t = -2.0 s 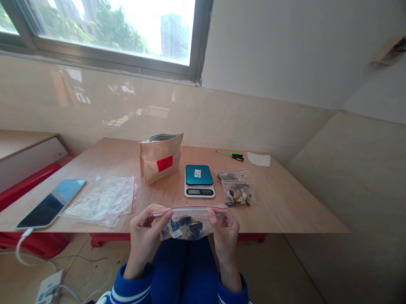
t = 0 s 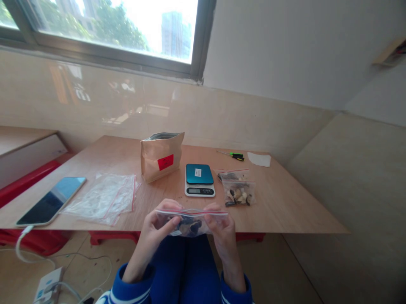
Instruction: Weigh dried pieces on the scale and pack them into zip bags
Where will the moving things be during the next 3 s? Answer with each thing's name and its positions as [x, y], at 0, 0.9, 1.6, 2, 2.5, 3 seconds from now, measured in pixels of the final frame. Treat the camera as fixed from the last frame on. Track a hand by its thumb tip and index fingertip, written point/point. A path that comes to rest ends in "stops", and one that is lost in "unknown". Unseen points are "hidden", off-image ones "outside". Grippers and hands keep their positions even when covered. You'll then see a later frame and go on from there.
clear zip bag of dried pieces: [191, 225] [191, 230] [189, 226] [191, 226] [190, 235] [210, 223]
left hand: [178, 215]/[179, 214] [184, 220]/[185, 215] [183, 212]/[183, 218] [189, 214]/[188, 215] [185, 211]/[192, 221] [160, 200]/[179, 203]
right hand: [205, 214]/[204, 212] [206, 218]/[198, 209] [196, 213]/[198, 218] [192, 211]/[191, 212] [205, 208]/[199, 216] [244, 194]/[228, 192]

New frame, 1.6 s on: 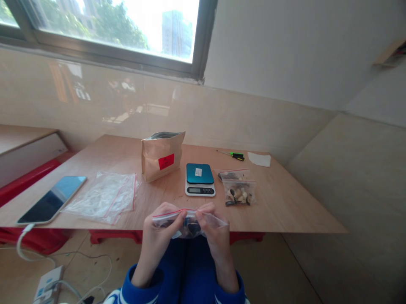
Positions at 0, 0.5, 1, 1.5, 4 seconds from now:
clear zip bag of dried pieces: [190, 225] [192, 225] [191, 235] [211, 223] [237, 191]
brown paper pouch with red label: [163, 156] [163, 156] [163, 156] [163, 156] [173, 178]
left hand: [184, 212]/[184, 217] [190, 213]/[188, 214] [185, 211]/[193, 221] [160, 199]/[180, 203] [156, 188]/[162, 173]
right hand: [197, 213]/[198, 217] [193, 211]/[192, 212] [206, 208]/[199, 215] [244, 193]/[228, 192] [169, 183]/[163, 175]

